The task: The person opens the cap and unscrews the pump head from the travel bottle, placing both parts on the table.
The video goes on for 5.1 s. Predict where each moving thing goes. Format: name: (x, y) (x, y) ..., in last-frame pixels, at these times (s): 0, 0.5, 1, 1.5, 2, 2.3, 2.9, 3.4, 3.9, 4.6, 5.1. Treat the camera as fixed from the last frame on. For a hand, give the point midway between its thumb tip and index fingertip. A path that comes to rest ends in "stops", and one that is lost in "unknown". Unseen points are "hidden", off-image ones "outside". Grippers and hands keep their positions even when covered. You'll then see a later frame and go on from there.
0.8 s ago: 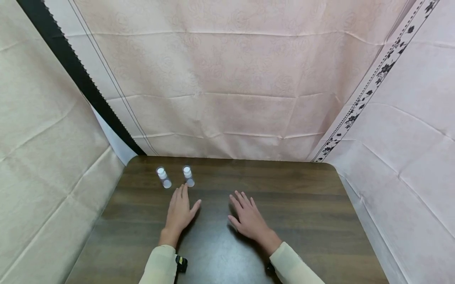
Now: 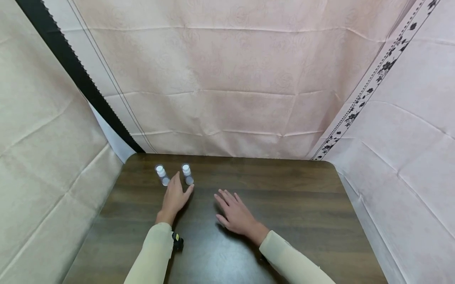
clear travel bottle: (188, 178) (188, 178) (188, 178) (188, 177) (187, 177) (188, 179) (200, 181) (212, 188) (220, 190) (229, 191) (235, 193)
white pump head: (186, 170) (186, 170) (186, 171) (186, 170) (186, 170) (189, 171) (201, 174) (215, 180) (226, 183) (240, 189) (246, 192)
clear plastic cap: (186, 167) (186, 167) (186, 167) (186, 167) (185, 167) (189, 169) (201, 172) (215, 178) (228, 182) (244, 188) (250, 191)
left hand: (183, 178) (185, 172) (185, 172) (186, 173) (187, 177) (190, 177) (202, 180) (214, 186) (222, 188) (230, 191) (233, 192)

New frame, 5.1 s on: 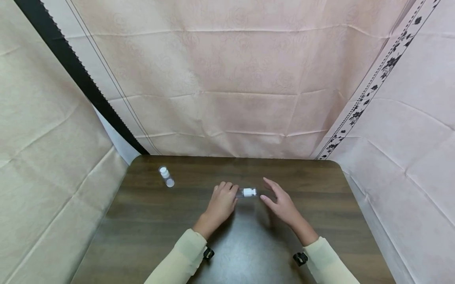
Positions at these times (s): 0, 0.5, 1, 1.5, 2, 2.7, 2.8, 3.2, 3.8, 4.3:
clear plastic cap: (252, 192) (254, 193) (256, 194) (256, 193) (258, 194) (261, 191) (262, 191) (264, 188) (265, 184) (263, 179)
right hand: (260, 187) (254, 189) (252, 193) (253, 192) (254, 194) (262, 191) (263, 191) (265, 188) (264, 184) (259, 178)

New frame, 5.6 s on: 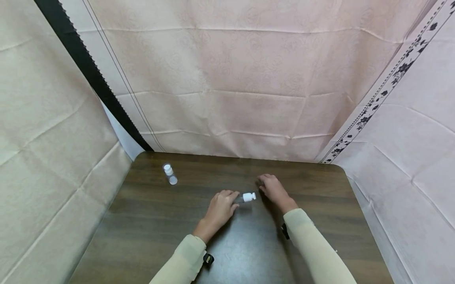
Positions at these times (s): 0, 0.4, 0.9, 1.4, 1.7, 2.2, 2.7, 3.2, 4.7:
clear travel bottle: (238, 199) (239, 199) (241, 199) (242, 200) (244, 200) (247, 201) stops
white pump head: (249, 197) (250, 197) (251, 197) (253, 198) (255, 199) (257, 201) stops
right hand: (257, 182) (259, 181) (265, 184) (266, 191) (261, 194) (256, 199) (254, 201) stops

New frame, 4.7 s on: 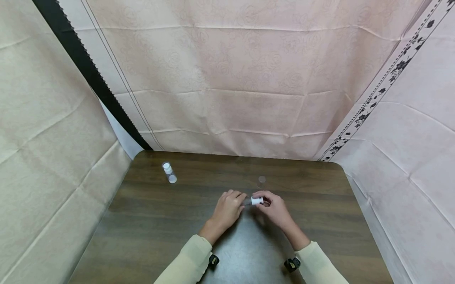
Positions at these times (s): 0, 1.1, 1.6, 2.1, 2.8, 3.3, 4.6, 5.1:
white pump head: (257, 200) (258, 198) (258, 199) (258, 200) (259, 199) (259, 198) (272, 183) (274, 181)
right hand: (252, 201) (255, 198) (255, 200) (257, 196) (255, 199) (256, 197) (270, 184) (272, 180)

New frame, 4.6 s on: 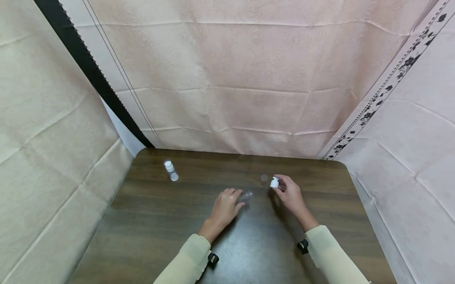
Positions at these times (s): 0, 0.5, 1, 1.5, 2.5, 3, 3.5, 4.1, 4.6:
clear travel bottle: (244, 196) (242, 196) (242, 196) (241, 196) (240, 183) (242, 176) stops
left hand: (242, 198) (240, 197) (239, 198) (239, 197) (240, 184) (242, 176) stops
right hand: (272, 183) (274, 179) (277, 179) (277, 179) (282, 183) (276, 194) (267, 205) (264, 215) (263, 214)

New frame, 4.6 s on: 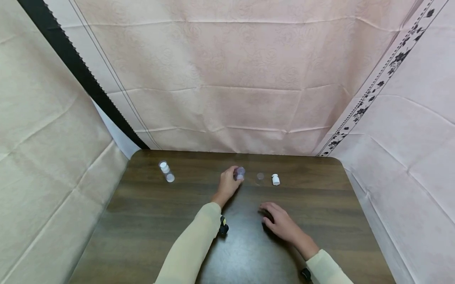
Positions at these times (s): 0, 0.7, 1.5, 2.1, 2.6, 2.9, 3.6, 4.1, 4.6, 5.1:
clear travel bottle with white pump and cap: (166, 171) (166, 171) (166, 171) (166, 171) (166, 171) (166, 171) (167, 171) (166, 172) (169, 173) (181, 174)
left hand: (239, 173) (223, 177) (200, 181) (178, 186) (162, 182) (161, 176) (165, 172) (167, 174) (170, 174) (181, 176)
right hand: (260, 213) (250, 196) (237, 193) (225, 194) (217, 195) (216, 195) (211, 196) (211, 197) (218, 196) (226, 198)

